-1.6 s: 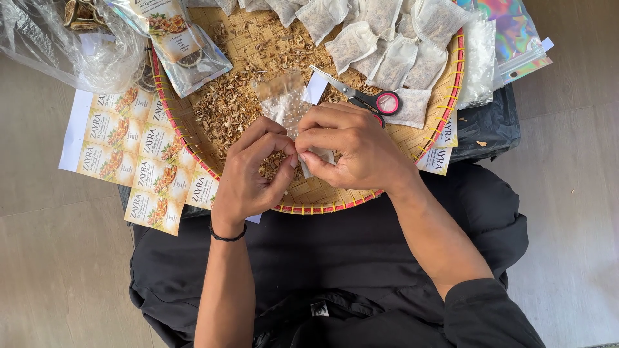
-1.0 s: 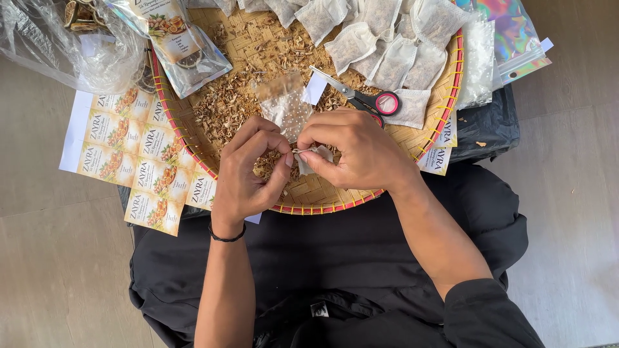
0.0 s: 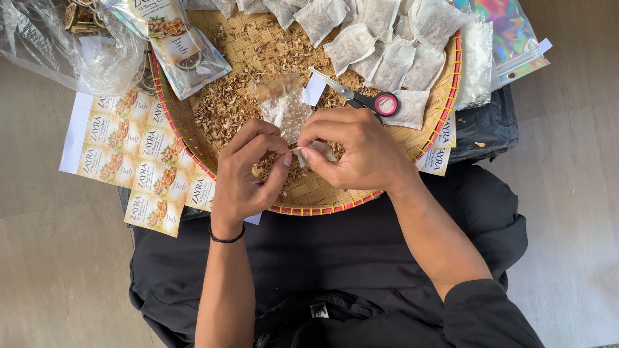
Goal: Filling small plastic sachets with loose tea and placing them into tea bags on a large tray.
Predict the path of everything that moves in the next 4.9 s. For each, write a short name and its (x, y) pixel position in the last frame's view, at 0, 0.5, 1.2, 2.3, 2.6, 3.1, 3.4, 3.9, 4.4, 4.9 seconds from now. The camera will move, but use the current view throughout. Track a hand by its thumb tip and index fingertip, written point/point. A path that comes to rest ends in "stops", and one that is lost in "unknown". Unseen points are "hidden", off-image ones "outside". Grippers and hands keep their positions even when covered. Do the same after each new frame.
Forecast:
clear dotted plastic sachet: (282, 102) (282, 102) (286, 107) (294, 122) (291, 124) (295, 137) (294, 137) (295, 122) (298, 125) (296, 129)
white filled tea bag: (314, 155) (313, 155) (314, 127) (314, 98) (314, 106) (298, 134) (295, 136) (288, 134) (294, 137) (292, 141)
left hand: (289, 150)/(291, 157) (287, 150)/(290, 157) (293, 132)/(276, 123) (283, 134)/(278, 117) (283, 138)/(274, 123) (290, 150)/(279, 126) (294, 152)/(282, 126) (293, 147)/(271, 114) (301, 159)/(277, 107) (126, 49)/(107, 27)
right hand: (306, 146)/(303, 155) (306, 146)/(303, 157) (325, 113)/(317, 119) (336, 97)/(336, 94) (339, 101)/(340, 98) (315, 126)/(307, 126) (308, 124)/(299, 128) (295, 163)/(282, 135) (309, 141)/(294, 138) (308, 145)/(292, 139)

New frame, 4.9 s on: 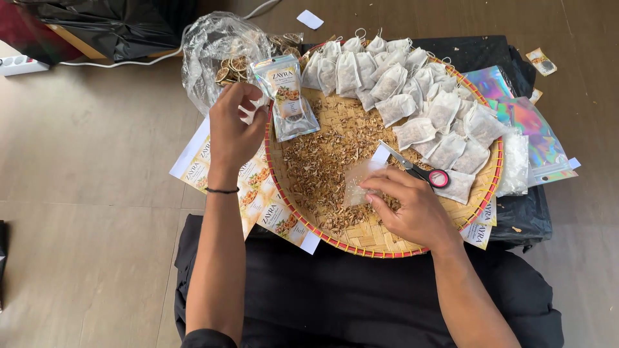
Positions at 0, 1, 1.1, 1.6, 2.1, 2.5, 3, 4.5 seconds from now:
clear dotted plastic sachet: (362, 184) (358, 186) (359, 186) (390, 165) (398, 165) (404, 161) (397, 165) (398, 164)
white filled tea bag: (359, 191) (355, 193) (356, 193) (384, 173) (393, 171) (400, 169) (393, 172) (395, 173)
dried citrus slice: hidden hidden (236, 66) (351, 103) (394, 149) (396, 146) (403, 152) (401, 158)
left hand: (263, 111)/(260, 98) (235, 74)/(235, 69) (228, 72)/(232, 69) (348, 105)/(351, 100) (384, 147)/(393, 145) (390, 153)/(399, 142) (394, 148)/(405, 158) (400, 151)/(399, 152)
right hand: (370, 197)/(359, 190) (369, 200)/(358, 194) (370, 200)/(359, 194) (396, 180)/(386, 174) (405, 174)/(398, 168) (406, 175)/(397, 166) (402, 176)/(397, 171) (404, 175)/(396, 174)

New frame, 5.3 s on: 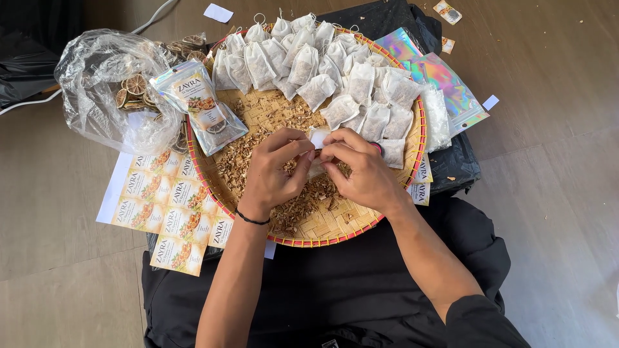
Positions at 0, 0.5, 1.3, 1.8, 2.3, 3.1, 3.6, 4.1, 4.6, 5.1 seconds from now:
clear dotted plastic sachet: (316, 160) (316, 157) (317, 155) (318, 152) (317, 150) (323, 144) (324, 152) (324, 159) (327, 160) (321, 154)
white filled tea bag: (316, 167) (315, 166) (318, 162) (319, 159) (317, 160) (324, 152) (324, 161) (324, 164) (327, 166) (321, 162)
left hand: (309, 150)/(315, 155) (303, 147)/(308, 134) (312, 151)/(315, 142) (306, 150)/(310, 132) (306, 162)/(306, 128) (312, 161)/(311, 125) (311, 164)/(319, 140) (305, 160)/(312, 160) (315, 164)/(313, 159) (308, 155)/(314, 150)
right hand: (327, 164)/(322, 163) (326, 166)/(323, 160) (327, 164)/(319, 164) (323, 164)/(318, 158) (323, 160)/(313, 150) (327, 157)/(318, 146) (326, 162)/(327, 157) (325, 160)/(316, 154) (328, 161)/(324, 158) (328, 157)/(339, 121)

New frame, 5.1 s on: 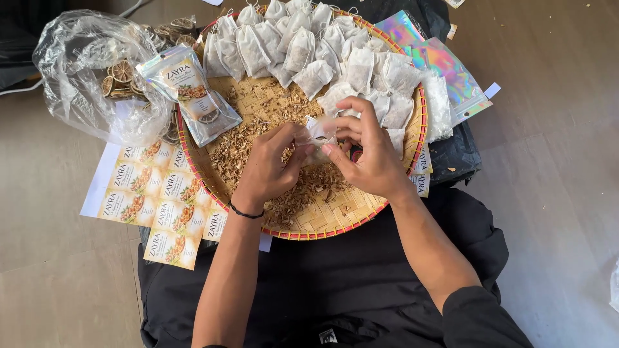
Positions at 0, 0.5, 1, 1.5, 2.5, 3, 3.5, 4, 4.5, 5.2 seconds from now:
clear dotted plastic sachet: (320, 144) (319, 145) (320, 150) (317, 155) (315, 152) (317, 156) (314, 160) (313, 160) (318, 161) (318, 165)
white filled tea bag: (320, 153) (319, 153) (321, 158) (319, 160) (314, 159) (316, 161) (314, 165) (313, 165) (318, 166) (319, 170)
left hand: (306, 145)/(313, 139) (306, 144)/(304, 144) (311, 149)/(309, 149) (304, 142)/(313, 144) (309, 144)/(312, 140) (313, 151)/(314, 144) (314, 148)/(310, 144) (306, 144)/(306, 149) (306, 144)/(308, 150) (293, 150)/(306, 156)
right hand: (328, 147)/(339, 109) (327, 148)/(325, 130) (328, 146)/(324, 142) (329, 144)/(320, 141) (318, 146)/(306, 137) (317, 159)/(307, 155) (321, 154)/(315, 149) (320, 150)/(311, 147) (330, 145)/(323, 141) (332, 144)/(323, 146)

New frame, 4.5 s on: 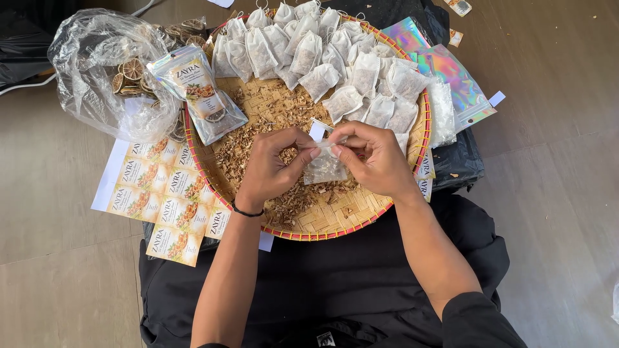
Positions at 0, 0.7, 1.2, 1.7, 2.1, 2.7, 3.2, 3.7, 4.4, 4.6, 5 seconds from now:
clear dotted plastic sachet: (325, 163) (326, 167) (325, 163) (325, 159) (327, 155) (326, 157) (326, 158) (325, 159) (311, 146) (264, 141) (213, 148)
white filled tea bag: (325, 168) (326, 172) (325, 168) (325, 163) (327, 159) (326, 160) (326, 162) (325, 162) (312, 148) (265, 141) (213, 150)
left hand: (314, 146)/(316, 152) (301, 152)/(314, 157) (304, 156)/(314, 154) (307, 156)/(314, 147) (305, 155)/(316, 145) (307, 156)/(316, 142) (305, 156)/(312, 145) (302, 156)/(311, 148) (246, 148)/(253, 137) (191, 153)/(196, 141) (191, 174)/(185, 157)
right hand: (338, 148)/(331, 144) (340, 147)/(331, 149) (334, 157)/(327, 146) (336, 154)/(332, 133) (345, 150)/(340, 129) (349, 149)/(337, 126) (344, 156)/(332, 136) (341, 155)/(334, 143) (333, 148)/(322, 138) (284, 141)/(261, 135) (231, 159)/(218, 149)

